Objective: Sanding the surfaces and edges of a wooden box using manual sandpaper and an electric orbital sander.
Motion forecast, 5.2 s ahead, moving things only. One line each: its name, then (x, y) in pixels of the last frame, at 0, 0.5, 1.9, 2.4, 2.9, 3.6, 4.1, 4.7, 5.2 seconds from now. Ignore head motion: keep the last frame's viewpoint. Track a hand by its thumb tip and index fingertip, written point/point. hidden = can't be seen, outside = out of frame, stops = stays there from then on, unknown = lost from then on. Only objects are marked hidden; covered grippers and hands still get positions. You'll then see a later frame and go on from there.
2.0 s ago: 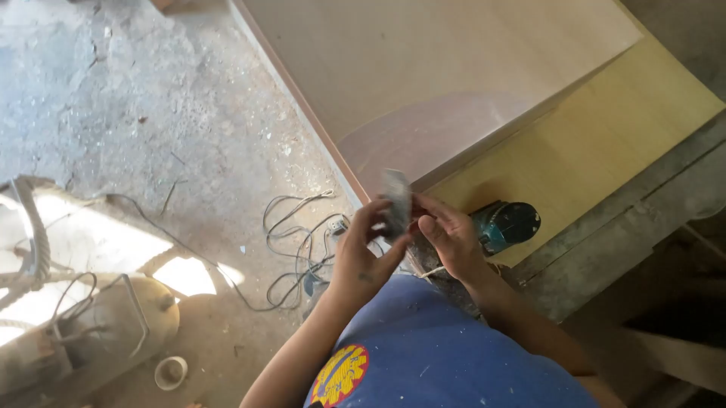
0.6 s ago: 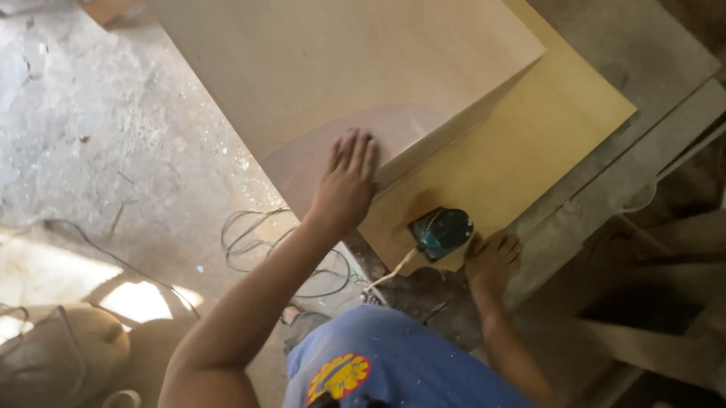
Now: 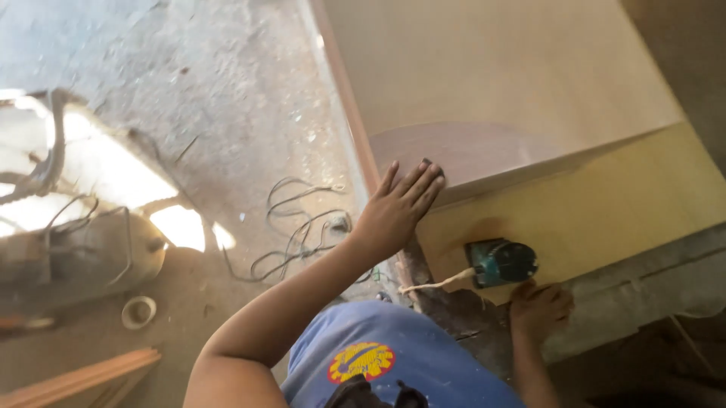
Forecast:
dark folded sandpaper: (424, 177) (325, 210) hidden hidden (493, 153) (527, 136) (512, 144) (403, 131) (403, 130)
left hand: (414, 207)/(447, 177) (313, 209)/(323, 200) (197, 253)/(199, 254) (178, 268)/(176, 277) (202, 260)/(203, 271) (244, 272)/(240, 276) (243, 274)/(241, 279) (245, 276)/(241, 282) (240, 285)/(232, 291)
right hand: (534, 280)/(552, 288) (342, 232)/(354, 182) (511, 192)/(517, 174) unknown

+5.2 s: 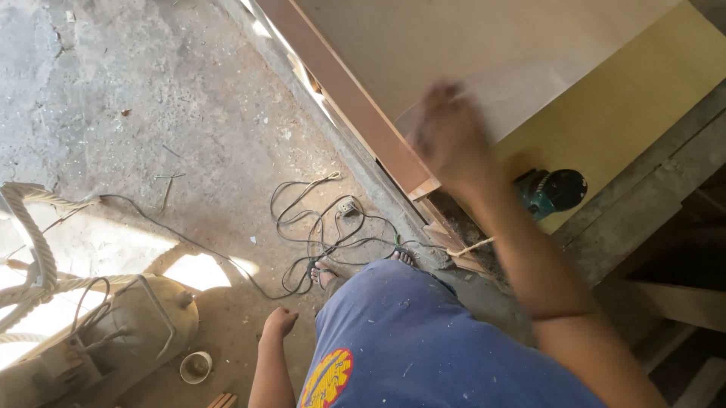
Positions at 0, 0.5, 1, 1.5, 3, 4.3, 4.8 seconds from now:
dark folded sandpaper: (437, 108) (424, 125) (430, 123) (399, 75) (402, 89) outside outside
left hand: (298, 312)/(292, 320) (466, 164)/(437, 126) (484, 152)/(434, 115) (448, 98)/(400, 73) (458, 109)/(401, 84) outside outside
right hand: (410, 134)/(430, 87) (457, 129)/(462, 84) outside outside (550, 2)/outside outside outside

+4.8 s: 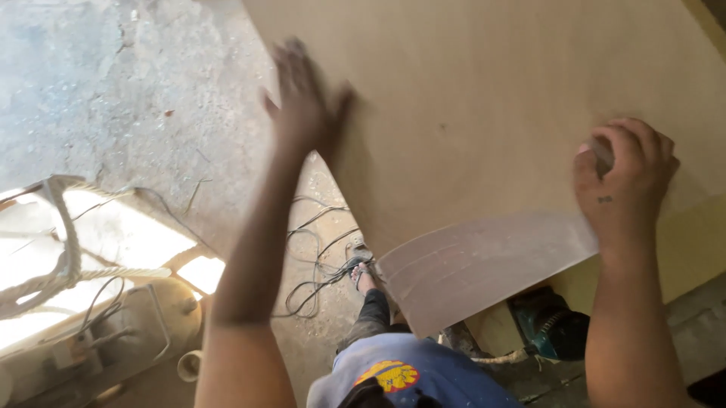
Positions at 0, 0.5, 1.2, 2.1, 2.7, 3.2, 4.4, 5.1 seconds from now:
dark folded sandpaper: (294, 54) outside (422, 245) (388, 275) (418, 341) (413, 348) (374, 259) (405, 358)
left hand: (349, 85)/(295, 47) outside (493, 298)/(431, 237) (354, 369)/(349, 381) (357, 382)/(348, 378) (351, 371)/(347, 352) (396, 272)/(357, 236) (429, 378)/(389, 346)
right hand: (590, 151)/(595, 139) (598, 153)/(605, 143) (587, 184)/(587, 171) (371, 342)/(376, 264) outside/(410, 332) (396, 385)/(401, 340) (449, 261)/(461, 241) (447, 265)/(458, 244)

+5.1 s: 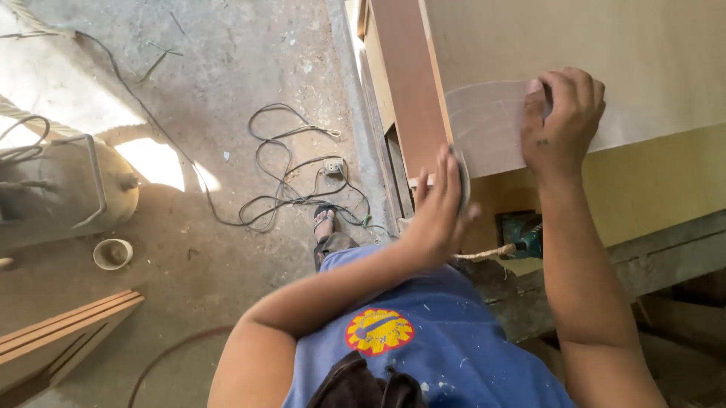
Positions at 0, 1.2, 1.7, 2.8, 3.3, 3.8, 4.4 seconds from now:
dark folded sandpaper: (459, 179) (471, 194) (443, 131) (501, 216) (552, 158) (630, 160) (526, 161)
left hand: (473, 206)/(453, 159) (490, 229)/(465, 174) (405, 129)/(432, 121) (462, 241)/(457, 195) (352, 253)/(349, 225) (308, 265)/(317, 252) (326, 327)/(332, 278)
right hand: (538, 85)/(540, 81) (543, 90)/(541, 88) (523, 160)/(526, 145) (503, 223)/(484, 207) (548, 177)/(546, 142) (621, 167)/(635, 144) (537, 167)/(540, 139)

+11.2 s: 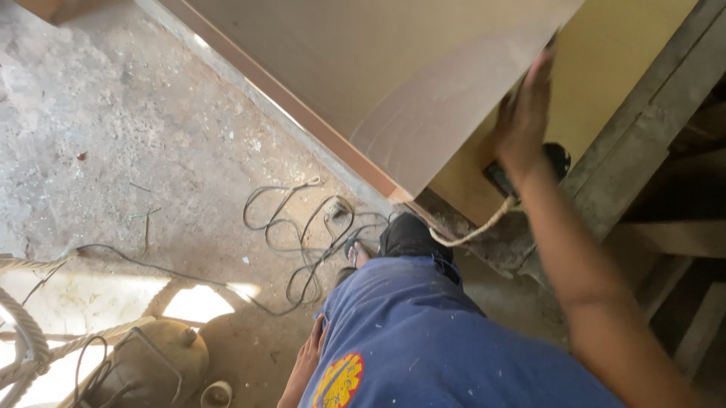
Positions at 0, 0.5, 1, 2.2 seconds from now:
dark folded sandpaper: (535, 66) (487, 74) (367, 136) (379, 163)
right hand: (516, 90)/(541, 54) (472, 149)/(466, 87) (374, 218)/(364, 141) (383, 238)/(374, 164)

